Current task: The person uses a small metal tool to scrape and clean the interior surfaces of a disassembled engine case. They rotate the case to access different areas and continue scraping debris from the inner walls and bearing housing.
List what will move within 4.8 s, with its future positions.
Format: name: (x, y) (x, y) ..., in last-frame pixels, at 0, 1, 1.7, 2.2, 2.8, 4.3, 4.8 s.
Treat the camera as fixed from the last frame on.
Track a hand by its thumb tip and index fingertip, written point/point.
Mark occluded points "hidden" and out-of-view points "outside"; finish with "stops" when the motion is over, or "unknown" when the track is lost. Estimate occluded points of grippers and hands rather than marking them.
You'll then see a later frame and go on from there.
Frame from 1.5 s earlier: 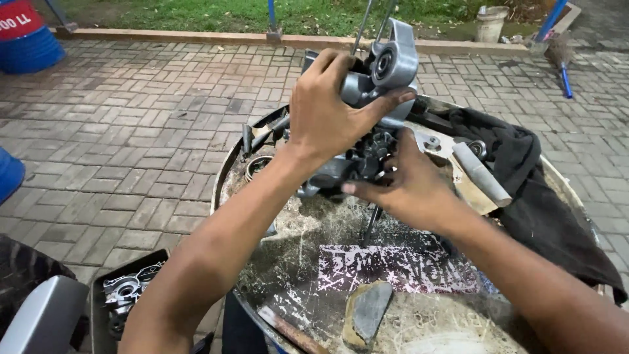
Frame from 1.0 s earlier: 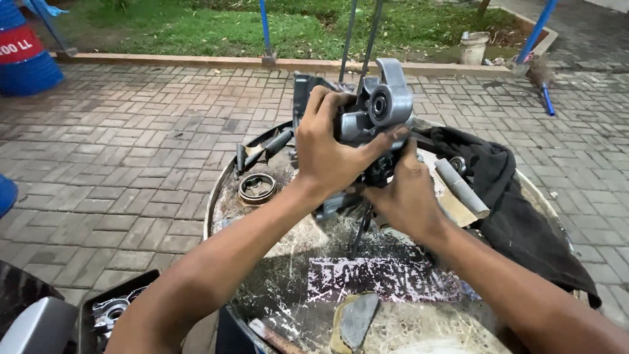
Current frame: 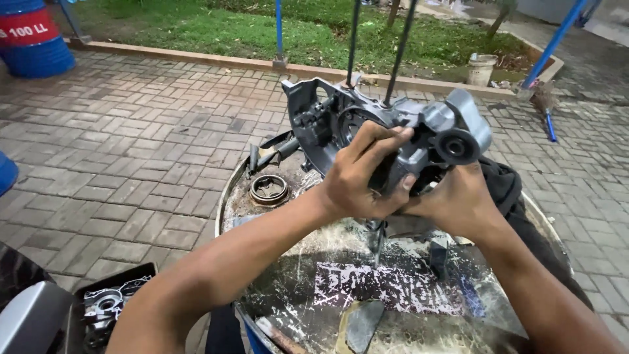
gray metal engine case with long studs: (378, 138) (410, 139) (364, 145) (353, 131) (343, 119) (376, 111) (381, 112)
folded gray and yellow sandpaper piece: (361, 325) (361, 325) (361, 325) (361, 325) hidden (380, 165) (383, 173)
left hand: (409, 178)/(409, 137) (419, 184)/(408, 112) (322, 126)/(340, 96) (297, 105)/(308, 83) (314, 86)/(321, 67) (373, 112)/(357, 116) (373, 113)/(360, 118)
right hand: (387, 183)/(403, 146) (371, 179)/(407, 159) (331, 245)/(342, 169) (441, 287)/(429, 269) (368, 329)/(350, 309) (375, 179)/(366, 174) (381, 178)/(370, 180)

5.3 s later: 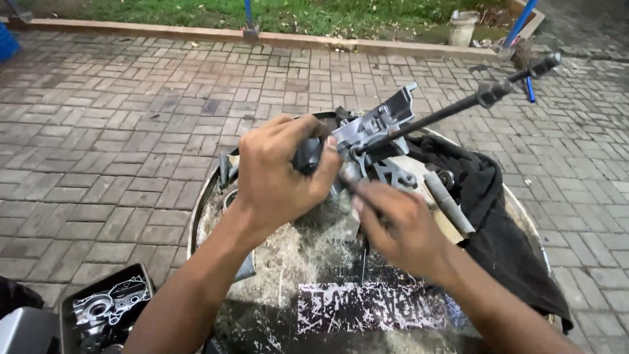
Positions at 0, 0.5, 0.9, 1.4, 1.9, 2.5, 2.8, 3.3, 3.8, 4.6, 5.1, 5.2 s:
gray metal engine case with long studs: (352, 145) (350, 146) (346, 145) (342, 148) (343, 146) (339, 144) (332, 147) (327, 146) (334, 143) (327, 148) (318, 147) (316, 147)
folded gray and yellow sandpaper piece: (358, 187) (354, 182) (352, 193) (348, 196) (338, 194) (345, 183) (341, 191) (330, 191) (332, 185) (338, 195) (333, 177) (340, 194)
left hand: (333, 149)/(331, 145) (329, 143)/(326, 143) (325, 138)/(325, 136) (315, 125)/(316, 133) (320, 129)/(318, 133) (313, 124)/(310, 134) (301, 115)/(300, 127) (290, 112)/(291, 120) (307, 122)/(303, 133) (303, 123)/(297, 138) (294, 113)/(292, 128) (291, 114)/(289, 126)
right hand: (354, 209)/(344, 185) (354, 207)/(341, 187) (341, 241)/(342, 164) (334, 245)/(335, 164) (332, 241)/(325, 179) (335, 237)/(336, 161) (334, 234)/(335, 166) (323, 234)/(328, 169) (307, 231)/(321, 156) (324, 234)/(327, 156) (319, 223)/(326, 148) (324, 231)/(328, 163)

